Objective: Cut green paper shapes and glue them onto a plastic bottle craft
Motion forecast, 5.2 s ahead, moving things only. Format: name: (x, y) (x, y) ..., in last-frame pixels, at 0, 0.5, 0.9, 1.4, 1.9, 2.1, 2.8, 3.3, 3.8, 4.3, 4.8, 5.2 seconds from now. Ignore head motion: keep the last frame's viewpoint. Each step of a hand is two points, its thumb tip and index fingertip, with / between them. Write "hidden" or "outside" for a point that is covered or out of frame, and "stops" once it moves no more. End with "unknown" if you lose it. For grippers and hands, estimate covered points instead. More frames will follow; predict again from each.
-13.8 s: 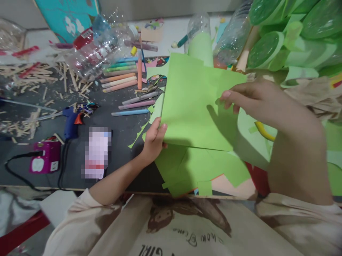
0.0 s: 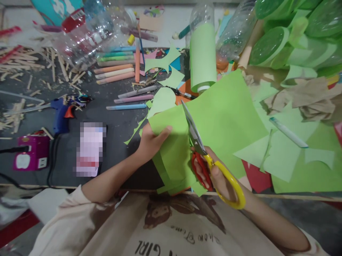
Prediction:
scissors with red and yellow handles: hidden (219, 158) (228, 149) (237, 138) (240, 129) stops
large lime green paper sheet: (222, 121) (224, 118) (196, 159) stops
rectangular lime green paper piece: (172, 142) (167, 145) (177, 152) (178, 153) (177, 144) (176, 140) (180, 128) (183, 133) (185, 135) stops
left hand: (172, 126)/(167, 126) (163, 124)/(160, 124) (177, 132)/(167, 145) (176, 128)/(160, 143) unknown

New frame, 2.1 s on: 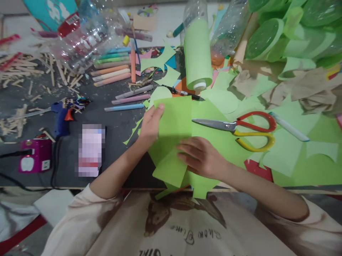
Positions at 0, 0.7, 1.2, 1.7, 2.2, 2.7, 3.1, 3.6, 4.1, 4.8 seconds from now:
rectangular lime green paper piece: (173, 139) (176, 127) (180, 131) (182, 133) (184, 133) (184, 133) (184, 133) (184, 133) (184, 133) (183, 141)
left hand: (165, 103)/(169, 110) (174, 118)/(173, 108) (180, 124)/(178, 109) (178, 123)/(176, 118) (175, 118)/(176, 116) (175, 120)/(178, 118) (174, 120)/(179, 118) (174, 120)/(178, 116) (173, 120)/(180, 118) (177, 126)/(185, 126)
right hand: (181, 157)/(177, 158) (196, 119)/(195, 135) (190, 121)/(191, 122) (188, 122)/(193, 125) (192, 120)/(195, 125) (192, 120)/(194, 124) (192, 120)/(194, 124) (192, 120)/(195, 124) (193, 120)/(195, 124) (187, 124)/(191, 129)

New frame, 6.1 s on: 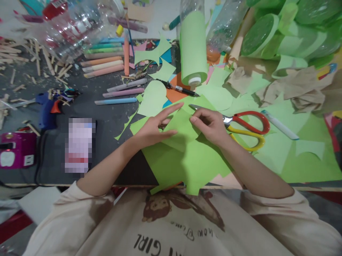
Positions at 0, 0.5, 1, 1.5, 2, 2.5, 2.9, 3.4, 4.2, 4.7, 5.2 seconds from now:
rectangular lime green paper piece: (181, 129) (187, 113) (189, 111) (188, 110) (189, 109) (190, 106) (190, 105) (189, 105) (191, 104) (192, 103) (181, 105)
left hand: (180, 132)/(183, 108) (170, 114)/(159, 91) (173, 118)/(171, 120) (170, 117)/(171, 109) (171, 119)/(167, 100) (174, 118)/(170, 118) (172, 117)/(170, 115) (170, 117)/(170, 101) (173, 117)/(169, 117) (175, 120)/(172, 122) (158, 103)/(157, 104)
right hand: (187, 119)/(194, 126) (208, 106)/(211, 119) (209, 104)/(212, 117) (208, 104)/(211, 116) (210, 104)/(211, 117) (213, 101)/(213, 113) (211, 102)/(211, 114) (211, 102)/(211, 114) (214, 100)/(211, 113) (215, 100)/(213, 113) (191, 119)/(194, 124)

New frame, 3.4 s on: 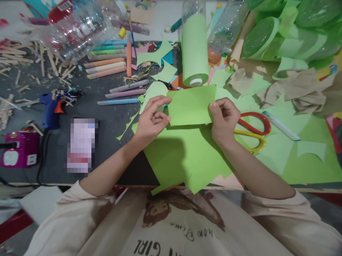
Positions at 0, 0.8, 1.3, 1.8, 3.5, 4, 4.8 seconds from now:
rectangular lime green paper piece: (191, 106) (192, 104) (193, 103) (182, 105) (167, 104) (171, 111) (179, 119)
left hand: (172, 118)/(171, 102) (175, 118)/(170, 118) (176, 120)/(174, 122) (160, 103)/(158, 104) (153, 98)/(156, 98) (163, 104)/(162, 102) (173, 115)/(168, 94)
right hand: (212, 103)/(212, 114) (215, 101)/(212, 114) (217, 101)/(214, 113) (193, 120)/(195, 125) (189, 125)/(193, 126) (186, 123)/(184, 113) (181, 130)/(175, 117)

